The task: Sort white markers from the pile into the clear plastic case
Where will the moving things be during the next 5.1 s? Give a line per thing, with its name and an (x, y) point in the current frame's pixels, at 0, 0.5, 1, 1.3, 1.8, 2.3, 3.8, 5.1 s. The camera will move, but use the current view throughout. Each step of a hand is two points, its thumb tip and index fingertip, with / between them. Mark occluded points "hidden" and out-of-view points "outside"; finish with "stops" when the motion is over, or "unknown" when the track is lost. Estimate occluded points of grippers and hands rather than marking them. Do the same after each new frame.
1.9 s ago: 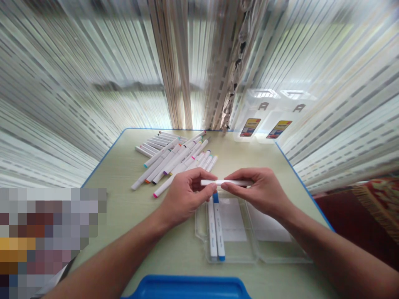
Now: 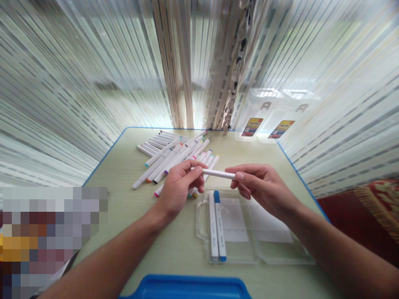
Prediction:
white marker with lime green end: (221, 174) (222, 172) (224, 168) (224, 167) (226, 167) (225, 168) (229, 184) (225, 180)
left hand: (205, 168)/(207, 171) (203, 167)/(205, 169) (202, 165)/(207, 167) (202, 167)/(212, 165) (208, 175)/(217, 163) (205, 168)/(215, 165) (222, 185)/(223, 181) (210, 173)/(213, 175)
right hand: (233, 176)/(225, 171) (240, 173)/(229, 168) (244, 162)/(233, 162) (246, 160)/(237, 160) (246, 159)/(238, 160) (245, 160)/(237, 161) (223, 186)/(224, 186) (224, 182)/(220, 185)

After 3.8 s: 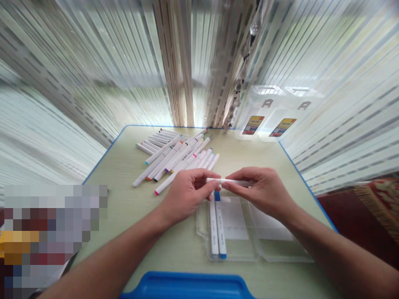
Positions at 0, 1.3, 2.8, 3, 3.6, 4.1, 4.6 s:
white marker with lime green end: (229, 182) (225, 178) (225, 166) (226, 165) (226, 165) (224, 171) (227, 181)
left hand: (223, 183)/(224, 179) (211, 171)/(213, 174) (204, 161)/(207, 165) (206, 162)/(210, 165) (204, 165)/(211, 163) (211, 171)/(210, 170) (220, 183)/(217, 182)
right hand: (223, 184)/(224, 184) (225, 180)/(220, 183) (246, 159)/(235, 159) (249, 157)/(237, 159) (248, 157)/(239, 158) (235, 167)/(231, 168) (222, 184)/(224, 184)

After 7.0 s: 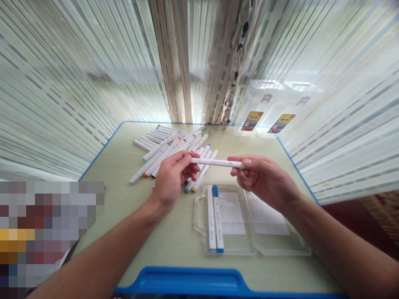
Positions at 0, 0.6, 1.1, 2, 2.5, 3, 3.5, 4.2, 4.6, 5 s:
white marker with lime green end: (217, 163) (220, 160) (219, 162) (225, 174) (227, 179) (223, 171) (216, 162) (212, 161) (208, 165) (211, 170)
left hand: (193, 156)/(200, 158) (200, 162)/(208, 156) (207, 165)/(208, 161) (219, 181)/(213, 176) (223, 185)/(218, 181) (208, 165)/(210, 165) (195, 156)/(200, 157) (187, 149)/(194, 152) (190, 148)/(194, 149) (203, 158)/(209, 156)
right hand: (241, 162)/(229, 160) (243, 153)/(235, 154) (238, 158)/(233, 157) (221, 180)/(231, 178) (220, 183)/(232, 184) (223, 174)/(226, 175) (235, 164)/(225, 161) (237, 165)/(223, 160) (225, 179)/(213, 174) (219, 187)/(213, 184)

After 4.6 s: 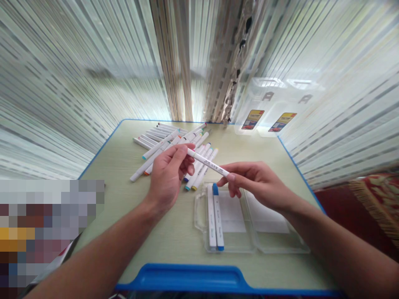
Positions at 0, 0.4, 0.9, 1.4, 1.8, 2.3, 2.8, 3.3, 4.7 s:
white marker with lime green end: (209, 164) (211, 168) (220, 180) (225, 189) (222, 183) (219, 178) (224, 189) (219, 181) (230, 187)
left hand: (190, 146)/(195, 147) (204, 156)/(210, 154) (222, 187)/(229, 173) (226, 198)/(237, 180) (222, 191)/(231, 176) (220, 185)/(226, 171) (229, 198)/(238, 182) (222, 189)/(226, 175) (218, 183)/(222, 184)
right hand: (226, 177)/(213, 172) (220, 185)/(214, 182) (221, 186)/(218, 185) (220, 186)/(216, 184) (221, 186)/(217, 185) (220, 184)/(215, 182) (222, 183)/(216, 180) (221, 183)/(217, 181) (237, 196)/(232, 188)

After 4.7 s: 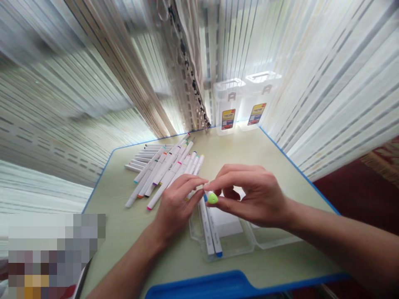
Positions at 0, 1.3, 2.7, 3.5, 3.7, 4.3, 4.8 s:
white marker with lime green end: (210, 194) (206, 165) (214, 192) (217, 214) (218, 217) (219, 215) (220, 214)
left hand: (204, 190)/(208, 191) (184, 172)/(187, 173) (188, 179)/(190, 170) (223, 253)/(232, 251) (224, 268)/(233, 265) (225, 264)/(231, 252) (224, 259)/(230, 248)
right hand: (210, 203)/(204, 196) (215, 168)/(219, 162) (208, 201)/(201, 163) (206, 205)/(210, 186) (208, 206)/(211, 189) (212, 203)/(211, 192) (214, 203)/(212, 194)

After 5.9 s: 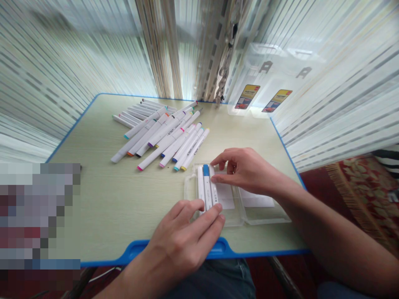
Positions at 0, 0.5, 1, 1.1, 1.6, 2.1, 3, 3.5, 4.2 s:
white marker with dark end: (122, 122) (122, 122) (122, 122) (122, 122) (122, 122) (108, 109) (63, 66) (203, 140) (211, 142)
left hand: (215, 228)/(223, 219) (216, 226)/(223, 219) (214, 229)/(222, 220) (215, 231)/(222, 222) (211, 230)/(223, 222) (116, 126)/(126, 126) (68, 74)/(73, 88) (211, 134)/(212, 143) (199, 133)/(199, 136)
right hand: (212, 178)/(211, 169) (212, 178)/(211, 169) (212, 179)/(211, 169) (212, 179)/(211, 168) (214, 159)/(214, 160) (215, 155)/(214, 161) (214, 155)/(213, 159) (222, 143)/(210, 140) (216, 149)/(214, 143)

